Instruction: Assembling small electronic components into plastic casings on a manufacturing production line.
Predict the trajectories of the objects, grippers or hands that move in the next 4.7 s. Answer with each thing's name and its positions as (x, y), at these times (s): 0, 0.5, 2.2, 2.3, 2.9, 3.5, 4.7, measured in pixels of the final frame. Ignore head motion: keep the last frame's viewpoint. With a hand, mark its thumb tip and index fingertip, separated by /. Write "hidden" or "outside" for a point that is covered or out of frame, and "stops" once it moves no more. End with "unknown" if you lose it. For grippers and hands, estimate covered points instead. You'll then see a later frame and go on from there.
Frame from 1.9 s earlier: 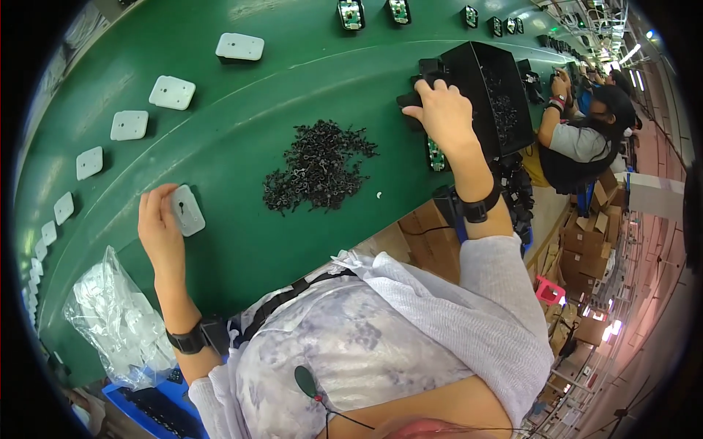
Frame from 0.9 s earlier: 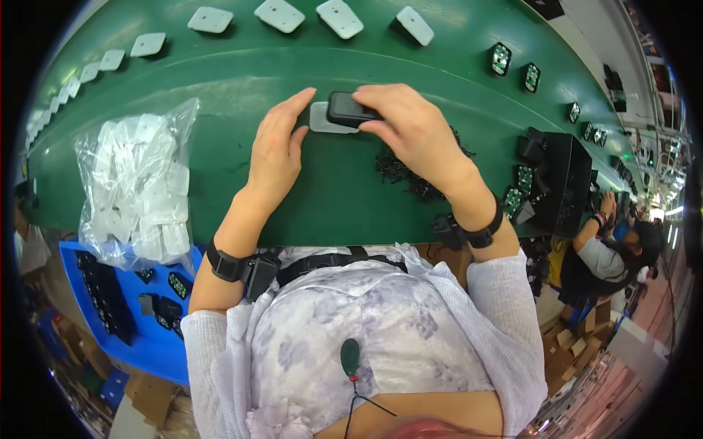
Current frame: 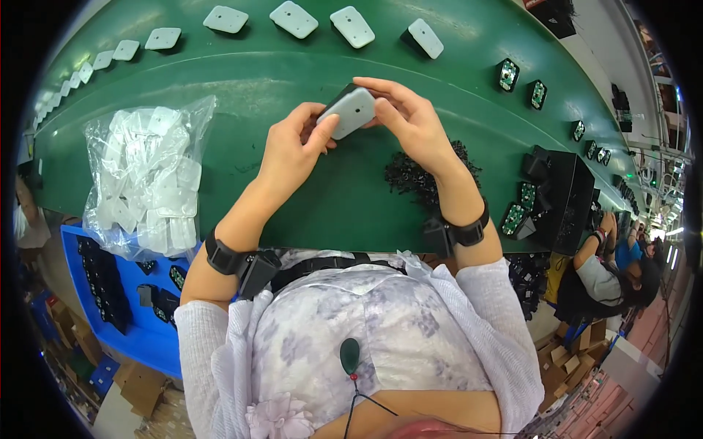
white plastic cover: (348, 113) (370, 122) (444, 51) stops
black casing with circuit board: (339, 99) (356, 103) (431, 57) stops
white plastic cover: hidden hidden (121, 179) (128, 177) (383, 170) (392, 160) (369, 138)
small black plastic pin: hidden hidden hidden hidden (451, 134) (396, 138) hidden
left hand: (336, 123)/(330, 114) (358, 136)/(354, 129) (119, 182)/(102, 165) (124, 180)/(109, 161) (377, 154)/(387, 152) (393, 145)/(390, 139) (362, 152)/(361, 151)
right hand: (370, 101)/(357, 82) (379, 122)/(378, 89) (442, 135)/(444, 128) (441, 135)/(442, 129) (451, 128)/(456, 129) (401, 137)/(410, 129) (370, 152)/(376, 151)

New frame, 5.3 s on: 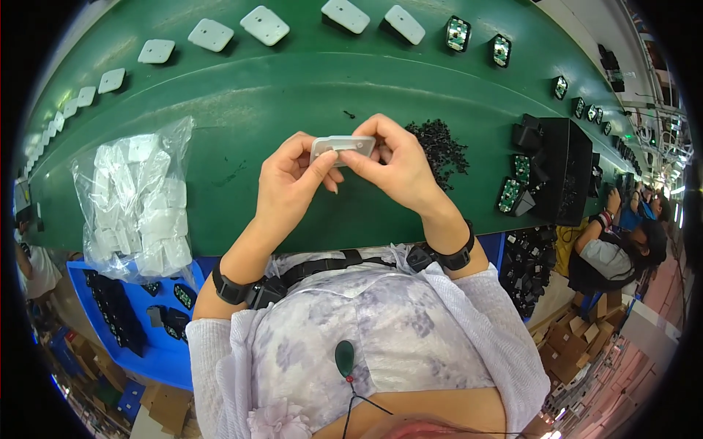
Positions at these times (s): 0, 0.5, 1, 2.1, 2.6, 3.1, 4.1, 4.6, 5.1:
white plastic cover: (343, 147) (270, 139) (282, 123) (299, 145) hidden hidden (422, 73) (435, 38) (333, 115)
black casing with circuit board: (457, 34) (454, 41) (463, 72) (308, 129) (312, 135) (309, 115) (417, 53) (374, 68) (320, 91)
small black plastic pin: hidden (268, 132) (282, 117) hidden hidden hidden hidden hidden hidden
left hand: (331, 155)/(333, 151) (253, 118)/(264, 113) (279, 146)/(271, 107) (262, 152)/(283, 115) (265, 160)/(284, 127) (295, 138)/(285, 113) (144, 201)/(134, 189) (129, 239)/(115, 242) (261, 174)/(229, 115)
right hand: (344, 155)/(354, 144) (446, 15)/(467, 10) (465, 79)/(473, 58) (326, 138)/(305, 112) (330, 142)/(305, 118) (323, 120)/(305, 93) (424, 70)/(422, 33) (438, 30)/(438, 13) (359, 108)/(362, 78)

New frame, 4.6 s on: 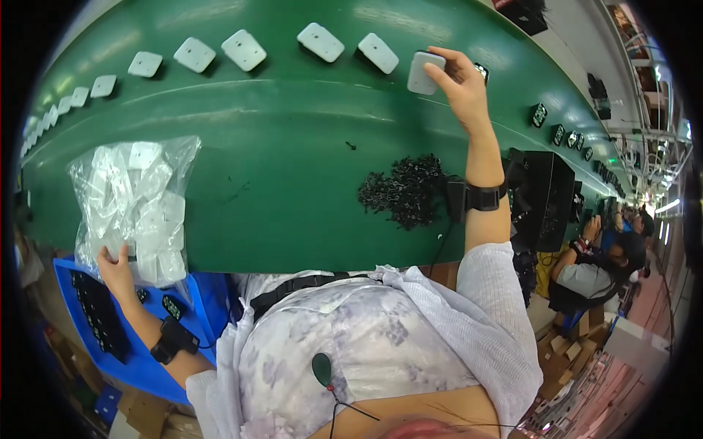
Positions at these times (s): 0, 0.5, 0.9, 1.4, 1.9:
white plastic cover: (426, 72) (337, 141) (319, 186) (313, 176) hidden
black casing with circuit board: (368, 102) (322, 120) (316, 161) (302, 165) (292, 168)
left hand: (120, 245)/(104, 246) (269, 189)/(241, 133) (328, 190)/(319, 155) (301, 174)/(312, 156) (293, 183)/(290, 140)
right hand: (430, 66)/(431, 49) (360, 137)/(363, 110) (339, 165)/(323, 144) (327, 160)/(311, 150) (311, 188)/(303, 171)

